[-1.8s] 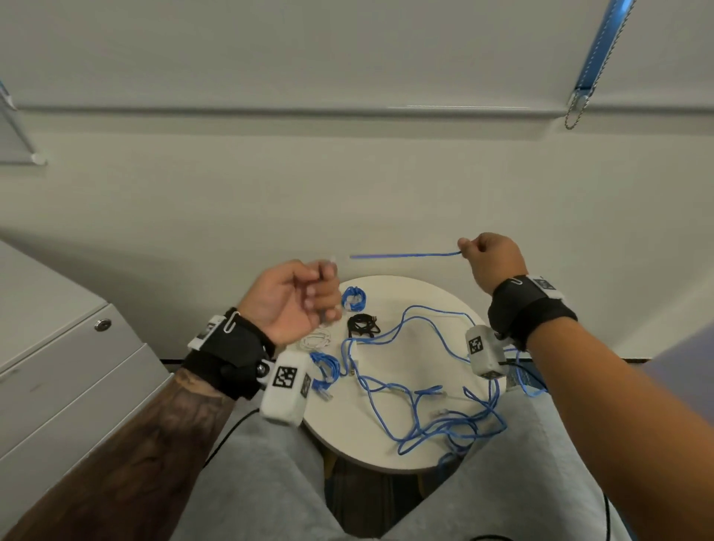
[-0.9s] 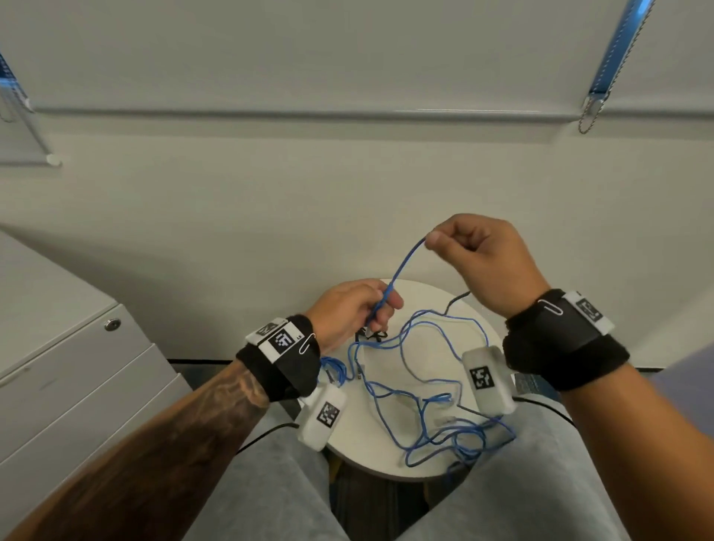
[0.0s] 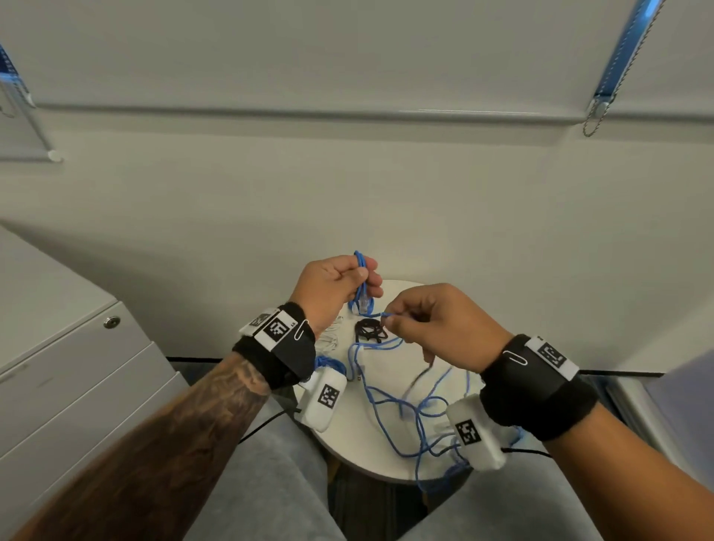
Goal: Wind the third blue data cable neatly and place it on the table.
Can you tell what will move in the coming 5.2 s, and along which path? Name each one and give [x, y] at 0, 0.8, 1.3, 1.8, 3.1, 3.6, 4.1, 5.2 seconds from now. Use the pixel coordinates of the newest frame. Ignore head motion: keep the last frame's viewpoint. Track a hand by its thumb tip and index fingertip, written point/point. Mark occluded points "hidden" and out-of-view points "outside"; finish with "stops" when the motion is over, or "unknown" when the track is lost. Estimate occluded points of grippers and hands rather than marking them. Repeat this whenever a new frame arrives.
blue data cable: [364, 292] [398, 278] [359, 282] [391, 297] [399, 298] [364, 258] [360, 290] [345, 283]
left hand: [360, 271]/[374, 268] [391, 286]/[413, 287] [348, 263]/[360, 254] [381, 293]/[405, 297] [390, 297]/[408, 310] [349, 238]/[366, 230] [360, 281]/[371, 288] [337, 265]/[351, 263]
right hand: [387, 318]/[389, 329] [423, 261]/[413, 265] [378, 326]/[386, 341] [410, 261]/[407, 276] [416, 267]/[407, 264] [395, 294]/[384, 312] [384, 307]/[388, 322] [368, 324]/[383, 343]

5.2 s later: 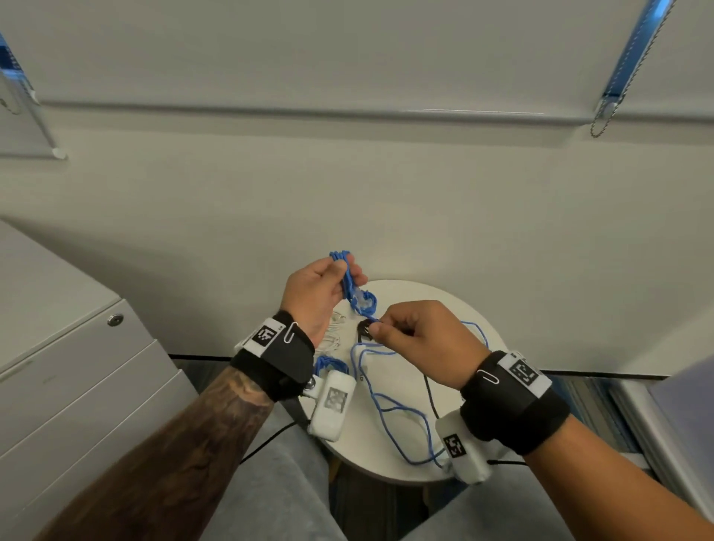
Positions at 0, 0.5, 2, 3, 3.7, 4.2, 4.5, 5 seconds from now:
blue data cable: [349, 283] [392, 315] [384, 312] [383, 308] [382, 331] [364, 308] [328, 293] [337, 296]
left hand: [341, 265]/[355, 263] [382, 311]/[401, 319] [369, 283]/[376, 304] [373, 290]/[381, 307] [383, 309]/[394, 310] [345, 290]/[357, 292] [308, 276]/[319, 281] [317, 283]/[326, 287]
right hand: [372, 325]/[386, 344] [409, 285]/[408, 290] [410, 295]/[405, 312] [394, 307]/[401, 326] [389, 319]/[391, 337] [395, 319]/[389, 321] [407, 340]/[391, 336] [401, 305]/[398, 322]

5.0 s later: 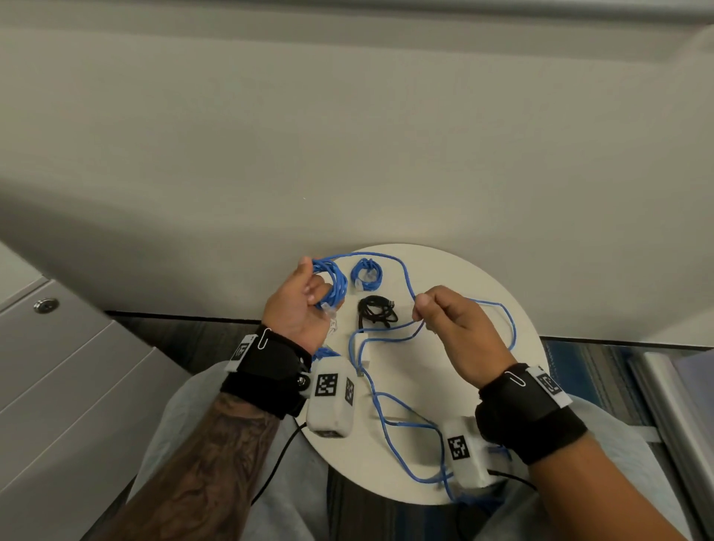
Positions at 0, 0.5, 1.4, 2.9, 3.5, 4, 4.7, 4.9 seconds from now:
blue data cable: [331, 282] [393, 309] [411, 324] [404, 329] [393, 317] [401, 317] stops
left hand: [306, 261]/[317, 268] [369, 281]/[384, 289] [390, 297]/[403, 300] [389, 305]/[406, 313] [371, 289]/[393, 295] [382, 295]/[402, 299] stops
right hand: [418, 298]/[413, 321] [425, 305]/[414, 296] [410, 288]/[407, 289] [496, 264]/[500, 260] [409, 312]/[402, 308] [381, 339]/[402, 288] [394, 309]/[399, 295] [393, 307]/[397, 291]

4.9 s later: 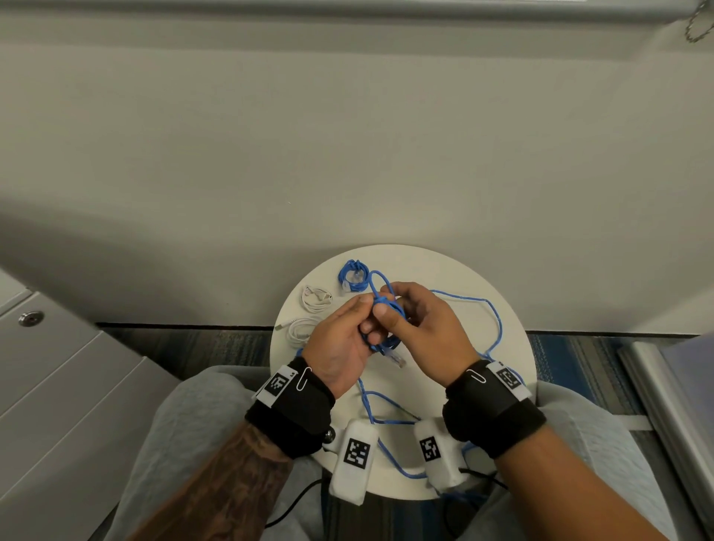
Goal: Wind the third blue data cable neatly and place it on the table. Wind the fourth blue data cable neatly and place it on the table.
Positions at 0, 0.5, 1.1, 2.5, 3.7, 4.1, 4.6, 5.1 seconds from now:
blue data cable: [386, 317] [380, 320] [384, 325] [384, 319] [364, 304] [310, 289] [319, 277] [390, 267]
blue data cable: [380, 421] [380, 421] [380, 421] [380, 421] [380, 421] [366, 400] [370, 379] [433, 318]
left hand: [365, 296]/[390, 297] [362, 295]/[385, 296] [395, 314]/[391, 300] [373, 303]/[382, 290] [362, 284]/[368, 276] [310, 271]/[313, 265] [315, 259]/[318, 254] [392, 255]/[389, 247]
right hand: [374, 305]/[379, 290] [380, 303]/[384, 294] [399, 289]/[407, 285] [402, 303]/[386, 302] [388, 298]/[369, 285] [369, 348]/[329, 340] [377, 327]/[365, 327] [453, 254]/[450, 242]

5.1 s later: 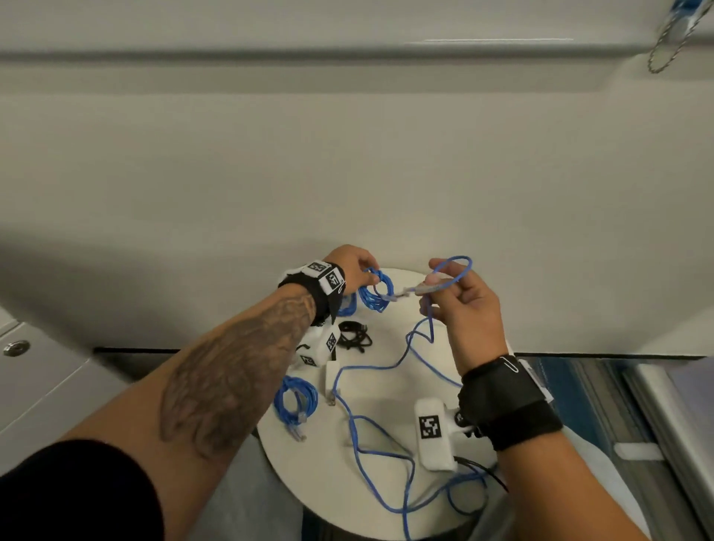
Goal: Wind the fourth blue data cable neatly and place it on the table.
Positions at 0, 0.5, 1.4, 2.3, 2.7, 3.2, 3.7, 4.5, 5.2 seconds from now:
blue data cable: [407, 346] [416, 342] [329, 332] [326, 281] [314, 280] [391, 318] [335, 274] [367, 329] [324, 274]
left hand: [378, 279]/[376, 272] [415, 241]/[414, 260] [324, 228]/[331, 222] [319, 223]/[332, 212] [309, 221]/[322, 211] [384, 313]/[401, 333] [318, 241]/[327, 230] [368, 319]/[374, 337] [308, 247]/[320, 238]
right hand: [432, 280]/[428, 268] [425, 284]/[429, 285] [353, 325]/[354, 336] [364, 294]/[347, 295] [380, 327]/[369, 332] [422, 293]/[418, 293] [380, 326]/[373, 335] [404, 306]/[394, 310] [368, 341]/[355, 349]

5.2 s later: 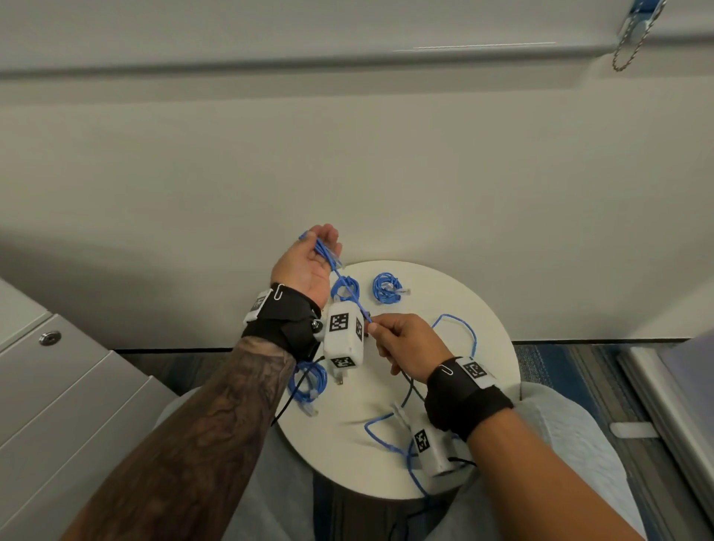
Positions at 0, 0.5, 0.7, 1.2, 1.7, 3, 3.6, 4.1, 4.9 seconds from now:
blue data cable: [330, 258] [375, 300] [378, 299] [337, 274] [361, 281] [349, 325] [358, 314] [369, 310] [358, 331]
left hand: [313, 238]/[324, 229] [364, 288]/[362, 311] [373, 292]/[364, 321] [321, 250]/[330, 241] [360, 276]/[372, 278] [369, 298]/[358, 321] [359, 281]/[367, 303] [352, 286]/[357, 306] [344, 315]/[351, 311]
right hand: [371, 322]/[359, 329] [389, 300]/[377, 307] [392, 294]/[381, 300] [372, 317]/[359, 320] [370, 321]/[368, 333] [387, 308]/[377, 309] [377, 319]/[380, 331] [373, 316]/[378, 327] [383, 323]/[375, 320]

